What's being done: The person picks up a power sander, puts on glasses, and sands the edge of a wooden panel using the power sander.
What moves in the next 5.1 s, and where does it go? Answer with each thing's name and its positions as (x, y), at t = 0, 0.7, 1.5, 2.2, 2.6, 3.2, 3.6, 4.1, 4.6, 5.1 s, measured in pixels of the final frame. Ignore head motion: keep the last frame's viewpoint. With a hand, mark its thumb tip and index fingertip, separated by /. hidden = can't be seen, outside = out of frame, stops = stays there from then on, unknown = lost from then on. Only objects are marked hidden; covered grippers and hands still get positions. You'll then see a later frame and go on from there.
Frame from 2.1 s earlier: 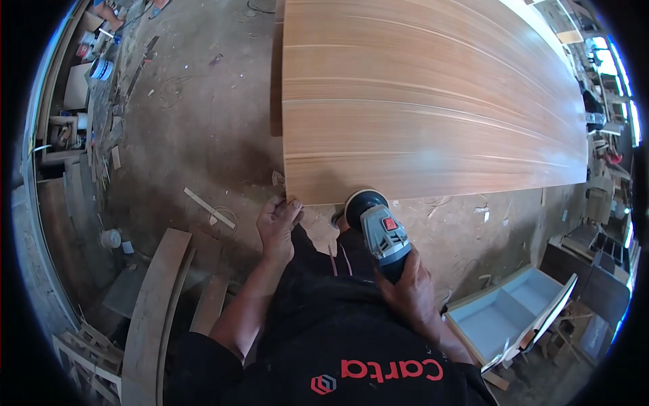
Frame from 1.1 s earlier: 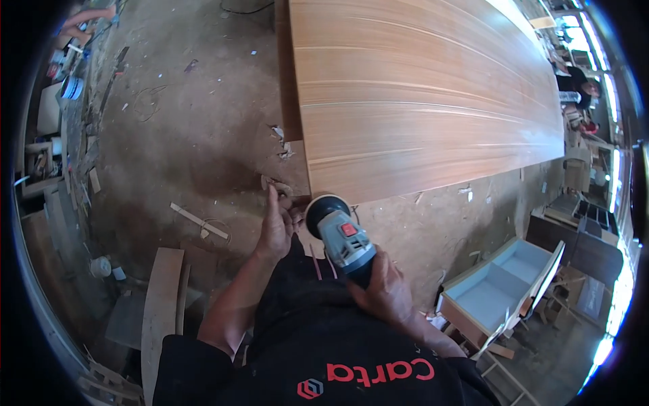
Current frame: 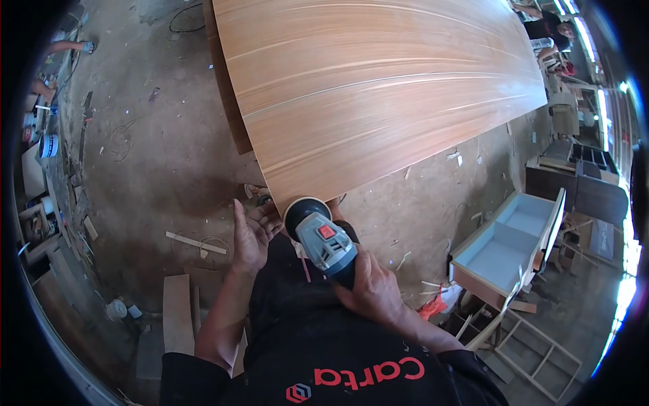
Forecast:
grey and blue power sander: (323, 240) (391, 215) (437, 190) (465, 172) (484, 165) (477, 167) (461, 177) (406, 199) (362, 219) (330, 229)
left hand: (231, 202)/(275, 205) (230, 204)/(271, 209) (228, 211)/(262, 212) (227, 218)/(255, 207) (317, 202)/(291, 180) (387, 190)/(378, 187) (373, 179)/(369, 174) (298, 205)/(289, 201) (265, 209)/(275, 202) (244, 202)/(280, 201)
right hand: (338, 281)/(355, 248) (392, 254)/(413, 229) (435, 222)/(452, 207) (464, 200)/(478, 188) (477, 191)/(486, 182) (477, 195)/(485, 178) (462, 209)/(471, 192) (419, 237)/(430, 205) (376, 261)/(389, 223) (342, 272)/(358, 236)

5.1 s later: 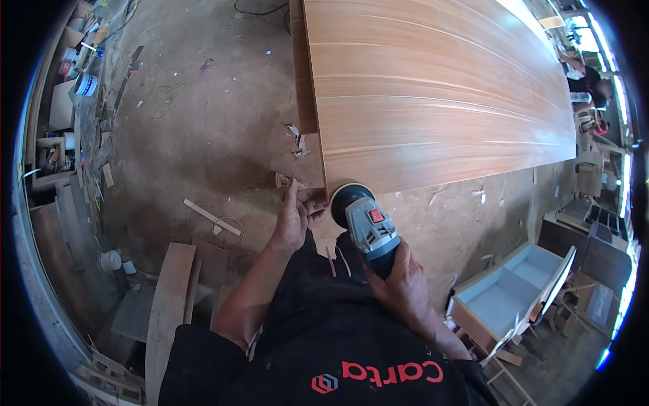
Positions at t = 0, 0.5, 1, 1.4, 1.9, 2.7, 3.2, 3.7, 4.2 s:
grey and blue power sander: (370, 226) (372, 229) (364, 234) (386, 234) (370, 235) (429, 222) (453, 216) (479, 211) (465, 212)
left hand: (291, 182)/(324, 190) (289, 179)/(327, 191) (288, 180)/(323, 192) (285, 179)/(320, 191) (284, 180)/(318, 192) (277, 186)/(310, 194) (276, 189)/(305, 196) (281, 191)/(300, 192) (285, 191)/(309, 192)
right hand: (372, 270)/(395, 238) (369, 272)/(394, 243) (364, 275)/(389, 246) (377, 277)/(402, 251) (371, 277)/(395, 248) (423, 261)/(445, 238) (449, 250)/(467, 231) (470, 240)/(486, 227) (466, 245)/(480, 225)

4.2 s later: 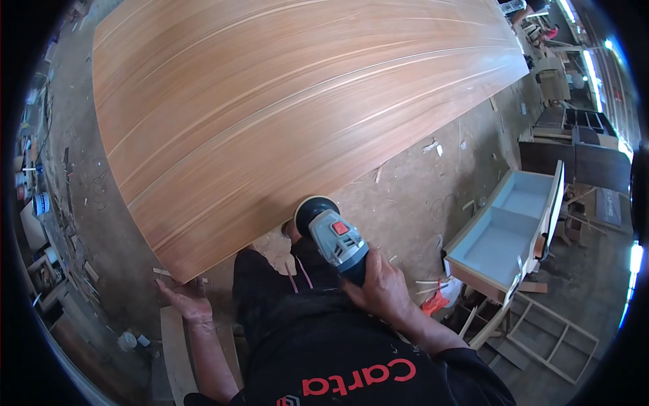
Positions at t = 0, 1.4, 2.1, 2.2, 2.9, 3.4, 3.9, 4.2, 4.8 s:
grey and blue power sander: (336, 238) (378, 208) (408, 186) (416, 180) (434, 168) (431, 179) (413, 188) (397, 197) (384, 202)
left hand: (156, 280)/(179, 268) (161, 272)/(168, 262) (159, 273)/(167, 266) (158, 273)/(166, 267) (199, 258)/(198, 249) (338, 187)/(328, 182) (333, 184)/(331, 179) (291, 203)/(299, 196) (292, 207)/(292, 203)
right hand: (347, 279)/(365, 247) (391, 246)/(407, 219) (416, 222)/(430, 196) (422, 215)/(437, 191) (438, 200)/(452, 184) (429, 215)/(444, 197) (423, 221)/(436, 197) (408, 235)/(420, 202) (397, 241)/(410, 208)

